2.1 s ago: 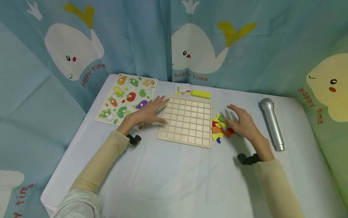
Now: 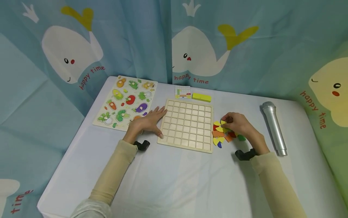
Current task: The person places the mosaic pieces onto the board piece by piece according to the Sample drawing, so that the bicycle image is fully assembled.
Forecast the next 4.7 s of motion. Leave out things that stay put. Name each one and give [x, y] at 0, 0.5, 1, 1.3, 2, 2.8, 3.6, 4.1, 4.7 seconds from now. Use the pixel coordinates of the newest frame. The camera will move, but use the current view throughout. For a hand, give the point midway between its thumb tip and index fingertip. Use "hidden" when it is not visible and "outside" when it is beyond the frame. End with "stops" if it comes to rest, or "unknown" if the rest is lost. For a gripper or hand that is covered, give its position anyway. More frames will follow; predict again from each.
yellow quarter-circle mosaic piece: [223, 122] [220, 118] [216, 117] [212, 116] [201, 114] [185, 114] [181, 116] stops
right hand: [228, 123] [226, 119] [222, 116] [219, 115] [208, 113] [192, 113] [188, 114] [188, 114] [202, 115]

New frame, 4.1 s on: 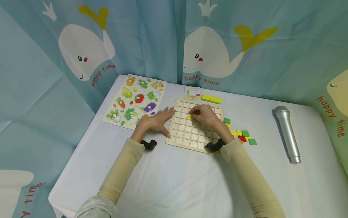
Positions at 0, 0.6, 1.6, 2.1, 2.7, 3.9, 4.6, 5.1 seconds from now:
green square mosaic piece: [227, 121] [227, 121] [227, 121] [227, 121] [222, 119] [197, 115] [187, 115] [184, 115]
right hand: [196, 115] [211, 117] [236, 120] [235, 122] [231, 121] [205, 117] [195, 116] [192, 116]

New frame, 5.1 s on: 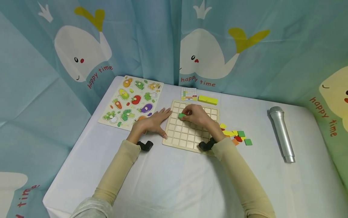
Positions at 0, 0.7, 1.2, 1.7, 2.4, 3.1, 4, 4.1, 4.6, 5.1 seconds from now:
green square mosaic piece: [241, 133] [241, 133] [241, 133] [241, 133] [241, 133] [241, 134] [239, 131] [236, 130] [222, 125] [211, 122]
right hand: [188, 117] [188, 118] [197, 119] [212, 121] [230, 128] [249, 135] [247, 133] [244, 132] [230, 126] [218, 123]

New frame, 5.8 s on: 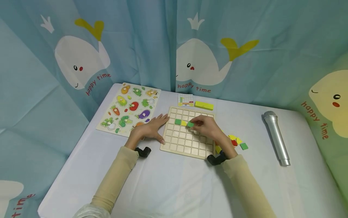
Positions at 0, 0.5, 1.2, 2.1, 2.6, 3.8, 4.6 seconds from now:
green square mosaic piece: [190, 124] [182, 125] [177, 127] stops
right hand: [198, 126] [189, 126] [184, 127] [189, 127] [201, 129] [241, 142] [253, 148]

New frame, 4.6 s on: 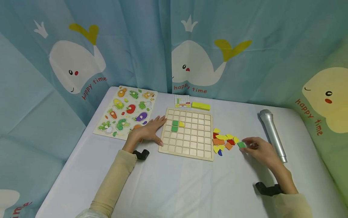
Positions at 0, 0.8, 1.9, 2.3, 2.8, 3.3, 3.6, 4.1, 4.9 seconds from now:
green square mosaic piece: [241, 145] [236, 141] [207, 132] [197, 131] [186, 132] [179, 134] [177, 135] [175, 136] [173, 135]
right hand: [250, 147] [243, 143] [215, 134] [205, 133] [194, 134] [186, 136] [183, 136] [184, 136] [186, 135]

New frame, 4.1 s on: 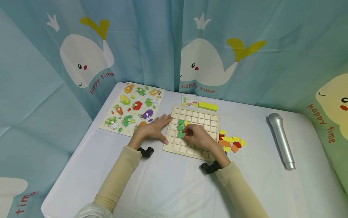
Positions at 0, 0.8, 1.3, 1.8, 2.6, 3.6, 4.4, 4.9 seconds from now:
yellow quarter-circle mosaic piece: [222, 132] [222, 132] hidden hidden [222, 132] [216, 132] [199, 132] [187, 136]
right hand: [189, 136] [192, 135] [209, 136] [225, 135] [229, 132] [224, 131] [204, 133] [193, 135]

